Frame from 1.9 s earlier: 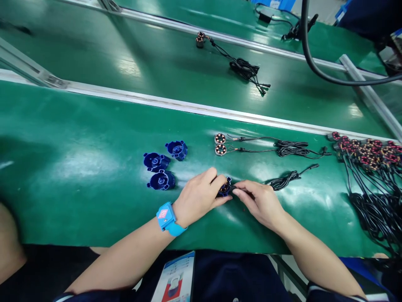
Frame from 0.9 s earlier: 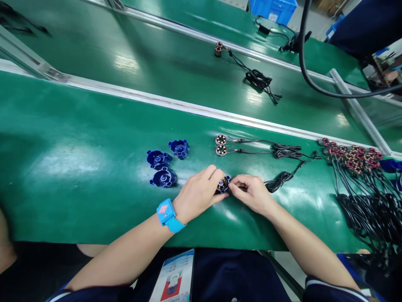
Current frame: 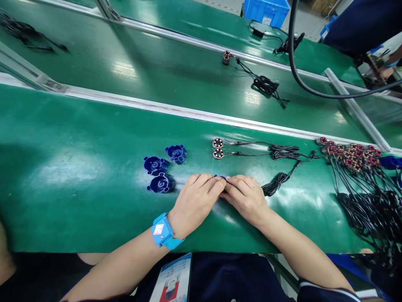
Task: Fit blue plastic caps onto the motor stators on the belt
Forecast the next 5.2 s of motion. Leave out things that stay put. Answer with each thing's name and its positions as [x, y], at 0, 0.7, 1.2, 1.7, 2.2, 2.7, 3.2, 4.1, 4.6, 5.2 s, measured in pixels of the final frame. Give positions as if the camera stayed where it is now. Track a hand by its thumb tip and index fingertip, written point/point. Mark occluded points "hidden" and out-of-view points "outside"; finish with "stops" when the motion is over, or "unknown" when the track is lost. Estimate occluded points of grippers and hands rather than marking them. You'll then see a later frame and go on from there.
blue plastic cap with wired stator: [220, 180] [222, 180] [214, 205] stops
copper stator with black cable: [226, 60] [226, 60] [239, 62] [251, 59] [267, 79] [272, 91] [258, 92] [217, 133] [221, 141] [218, 144]
copper stator with black cable: [227, 55] [227, 55] [240, 58] [254, 56] [272, 75] [277, 88] [262, 89] [214, 124] stops
left hand: [220, 188]/[224, 184] [221, 200]/[232, 188] [201, 168]/[195, 148] [198, 164]/[196, 154] [203, 168]/[200, 156] [231, 196]/[232, 175] [222, 170]/[220, 158] [217, 145]/[220, 138] [220, 148]/[220, 143] [218, 150]/[218, 138]
right hand: [225, 192]/[220, 186] [275, 107]/[281, 95] [276, 93]/[290, 88] [278, 98]/[284, 92] [285, 127]/[288, 120] [271, 101]/[282, 90] [253, 96]/[254, 93] [231, 141]/[225, 133] [229, 148]/[225, 139] [228, 141]/[226, 144]

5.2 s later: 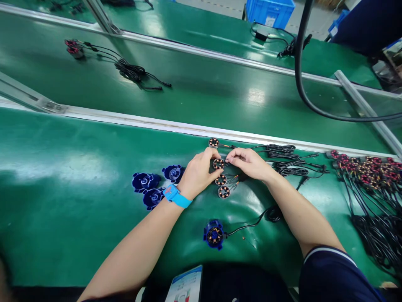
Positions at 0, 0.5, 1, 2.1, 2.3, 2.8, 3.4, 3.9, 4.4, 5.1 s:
blue plastic cap with wired stator: [215, 234] [215, 234] [215, 234] [215, 234] [215, 234] [215, 233] [216, 233] [216, 229] [216, 224] [219, 228]
copper stator with black cable: [214, 143] [214, 143] [212, 146] [214, 160] stops
left hand: [219, 169]/[218, 158] [222, 167]/[217, 165] [216, 150]/[216, 135] [218, 168]/[214, 164] [218, 168]/[215, 164] [216, 259]/[221, 223] [213, 244]/[219, 225] [211, 240]/[223, 225] [211, 233]/[219, 224] [216, 237]/[214, 231]
right hand: [229, 160]/[227, 163] [242, 163]/[228, 152] [221, 155]/[216, 139] [289, 151]/[287, 149] [292, 155]/[289, 155] [250, 231]/[243, 218] [217, 254]/[215, 232] [218, 253]/[209, 250] [216, 244]/[209, 232] [217, 251]/[224, 233]

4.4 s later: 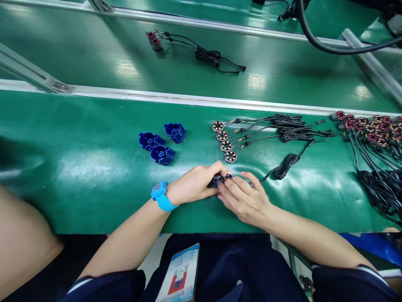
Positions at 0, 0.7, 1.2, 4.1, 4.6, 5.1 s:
red stator with black cable: [152, 36] [152, 36] [152, 36] [152, 36] [256, 21] [274, 8]
red stator with black cable: [156, 44] [156, 44] [156, 44] [156, 44] [258, 31] [277, 14]
left hand: [219, 188]/[225, 178] [224, 190]/[221, 186] [226, 192]/[227, 177] unknown
right hand: [224, 196]/[217, 185] [226, 199]/[230, 182] [225, 199]/[229, 171] outside [284, 76]/[286, 67] [297, 66]/[300, 59]

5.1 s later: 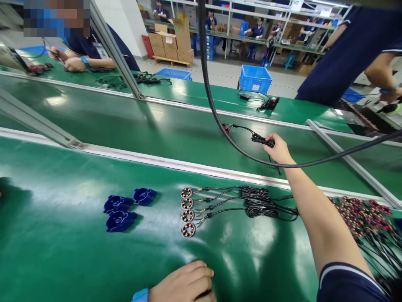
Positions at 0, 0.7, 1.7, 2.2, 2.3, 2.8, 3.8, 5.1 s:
red stator with black cable: [225, 128] [268, 144] [237, 179] [189, 267] [189, 270] [192, 254] [186, 256] [188, 252]
red stator with black cable: [227, 131] [263, 148] [233, 188] [185, 285] [187, 288] [186, 290] stops
left hand: [212, 297]/[212, 298] [241, 159]/[241, 148] [230, 190]/[229, 177] [195, 286]/[190, 261] [195, 288]/[190, 262] [191, 270]/[192, 261] [188, 283]/[184, 259] outside/[182, 294]
right hand: [264, 147]/[266, 142] [294, 180]/[299, 177] [334, 227]/[319, 224] outside/[309, 292] outside/[309, 290] [237, 259]/[232, 255] [210, 249]/[204, 242] [206, 299]/[198, 277]

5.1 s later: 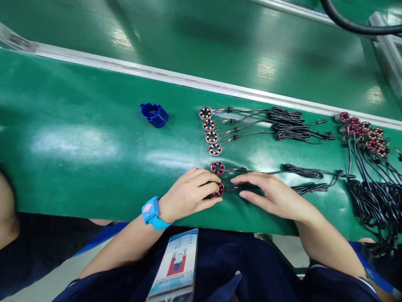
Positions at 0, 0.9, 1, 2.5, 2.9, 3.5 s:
red stator with black cable: [218, 189] [218, 189] [218, 188] [214, 180] stops
right hand: [243, 194]/[232, 181] [278, 195]/[270, 181] [295, 201]/[292, 186] unknown

